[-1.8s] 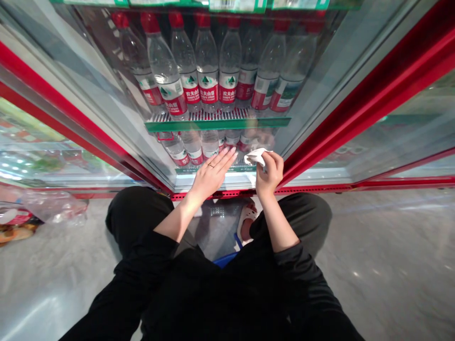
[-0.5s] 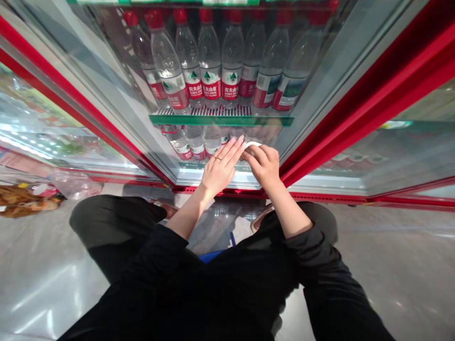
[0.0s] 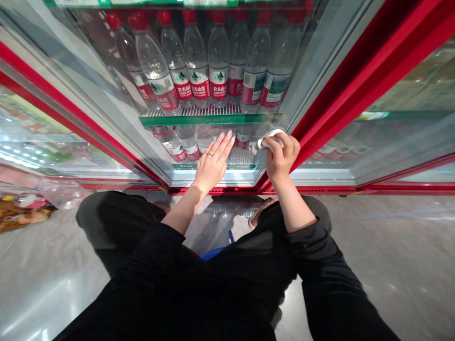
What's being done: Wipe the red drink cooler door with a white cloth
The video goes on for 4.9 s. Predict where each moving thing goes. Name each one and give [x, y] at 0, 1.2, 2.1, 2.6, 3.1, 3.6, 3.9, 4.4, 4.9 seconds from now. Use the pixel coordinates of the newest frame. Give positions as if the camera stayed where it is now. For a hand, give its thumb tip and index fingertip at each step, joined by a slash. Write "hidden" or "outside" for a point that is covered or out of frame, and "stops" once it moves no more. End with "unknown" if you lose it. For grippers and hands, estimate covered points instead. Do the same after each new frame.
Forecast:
white cloth: [271, 138] [268, 153] [269, 153] [263, 154] [265, 155] [266, 156] [260, 152] [254, 150] [245, 153]
left hand: [221, 160]/[235, 137] [223, 165]/[236, 146] [221, 165]/[233, 145] [221, 164]/[232, 142] [219, 166]/[231, 148] stops
right hand: [269, 143]/[264, 140] [270, 155]/[265, 155] [269, 156]/[264, 154] [264, 160]/[260, 157] [265, 161]/[262, 156] [266, 163]/[261, 158] [263, 161]/[257, 154] [257, 155]/[250, 152] [247, 157]/[241, 155]

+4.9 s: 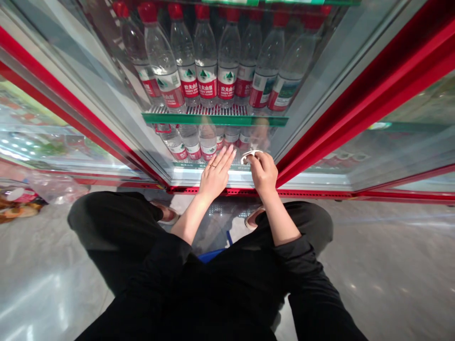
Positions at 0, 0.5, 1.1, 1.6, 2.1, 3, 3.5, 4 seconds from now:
white cloth: [250, 155] [248, 153] [250, 150] [238, 151] [234, 151] [232, 154] [224, 155] [223, 159]
left hand: [223, 171]/[234, 152] [218, 172]/[230, 149] [212, 171]/[223, 148] [200, 169]/[211, 148] [200, 169]/[209, 147] [190, 168]/[197, 145] [186, 169]/[193, 147] [181, 169]/[186, 145]
right hand: [252, 159]/[245, 157] [250, 157]/[244, 155] [255, 156]/[248, 152] [242, 156]/[235, 152] [238, 157]/[231, 154] [236, 159]/[230, 156] [228, 159]/[221, 157] [225, 164]/[218, 161]

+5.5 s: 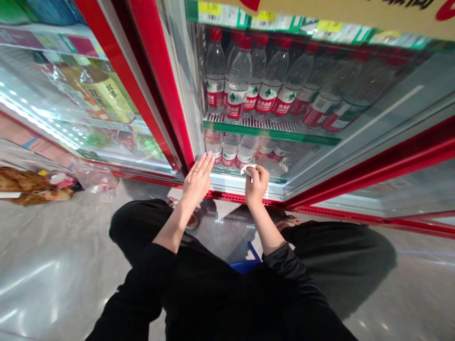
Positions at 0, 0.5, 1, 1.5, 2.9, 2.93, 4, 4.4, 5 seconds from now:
white cloth: [248, 169] [241, 168] [228, 164] [212, 162] [204, 169] [205, 169] [203, 169] [209, 171] [216, 168]
left hand: [206, 175]/[215, 158] [189, 171]/[199, 155] [190, 173]/[198, 155] [184, 173]/[189, 152] [200, 172]/[203, 166] [201, 172]/[203, 166] [199, 173]/[200, 169] [205, 177]/[207, 171] [213, 172]/[212, 169]
right hand: [252, 174]/[245, 169] [245, 171]/[237, 167] [232, 167]/[226, 163] [215, 165]/[210, 162] [225, 184]/[226, 166] [225, 185]/[226, 166] [253, 189]/[241, 177] [257, 189]/[251, 179] [258, 190]/[250, 180]

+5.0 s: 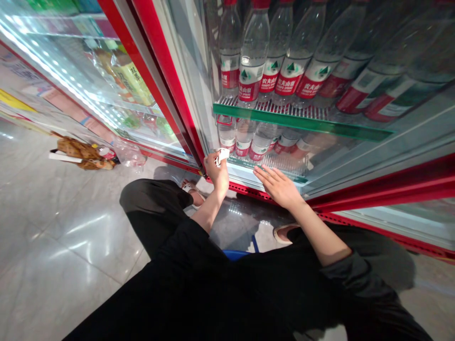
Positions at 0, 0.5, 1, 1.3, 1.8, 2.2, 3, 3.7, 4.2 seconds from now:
white cloth: [223, 155] [233, 161] [242, 165] [236, 165] [250, 168] [254, 165] [270, 181] [289, 178] [293, 182]
left hand: [220, 159]/[219, 156] [229, 164]/[231, 161] [239, 168]/[240, 165] [234, 168]/[234, 166] [248, 172]/[250, 168] [252, 168]/[253, 166] [267, 181]/[274, 180] [284, 178]/[285, 179] [292, 182]/[290, 182]
right hand: [264, 184]/[255, 171] [262, 186]/[250, 174] [269, 186]/[259, 172] [275, 188]/[267, 173] [279, 189]/[274, 175] [287, 195]/[284, 178] [311, 198]/[301, 181] [318, 200]/[308, 185] [323, 197]/[316, 187]

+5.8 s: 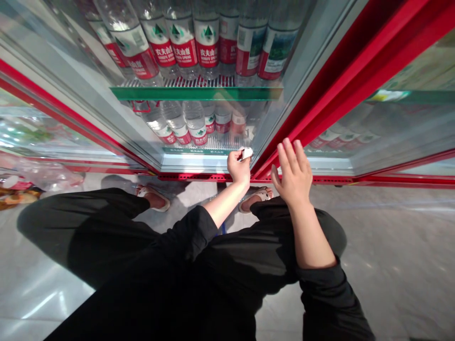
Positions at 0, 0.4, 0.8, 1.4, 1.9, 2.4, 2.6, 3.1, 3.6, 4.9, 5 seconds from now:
white cloth: [246, 152] [246, 158] [259, 155] [255, 157] [254, 157] [258, 155] [248, 156] [244, 158] [246, 153] [225, 155] [230, 153]
left hand: [247, 154]/[243, 153] [248, 158]/[245, 156] [258, 156]/[257, 155] [254, 159]/[254, 157] [252, 160]/[252, 159] [255, 157]/[255, 157] [247, 158]/[247, 158] [242, 160]/[242, 159] [243, 155]/[243, 154] [223, 157]/[223, 156] [226, 156]/[226, 154]
right hand: [273, 166]/[275, 142] [263, 168]/[270, 143] [271, 165]/[287, 140] [267, 169]/[280, 146] [266, 175]/[278, 152] [273, 166]/[278, 152] [274, 166]/[278, 152] [272, 172]/[280, 151] [269, 172]/[278, 151] [258, 169]/[257, 151] [256, 168]/[255, 151]

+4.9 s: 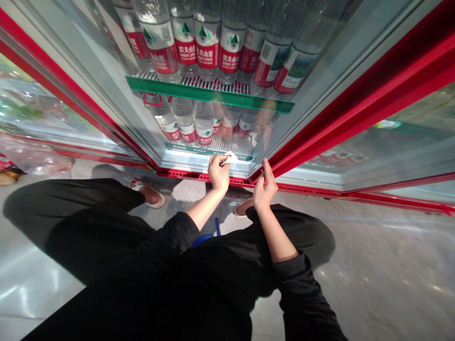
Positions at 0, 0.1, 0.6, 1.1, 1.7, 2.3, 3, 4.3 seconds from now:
white cloth: [230, 158] [236, 157] [224, 158] [216, 157] [215, 152] [190, 151] [197, 150] [178, 153]
left hand: [228, 160]/[229, 159] [232, 160]/[233, 158] [221, 161]/[222, 159] [213, 159]/[214, 158] [209, 155]/[210, 153] [189, 153]/[188, 152] [192, 153]/[193, 150] [180, 153]/[177, 152]
right hand: [262, 176]/[262, 158] [261, 175]/[260, 158] [252, 175]/[249, 159] [235, 176]/[233, 161] [226, 174]/[222, 159] [218, 175]/[210, 156] [211, 173]/[204, 155] [210, 171]/[202, 154]

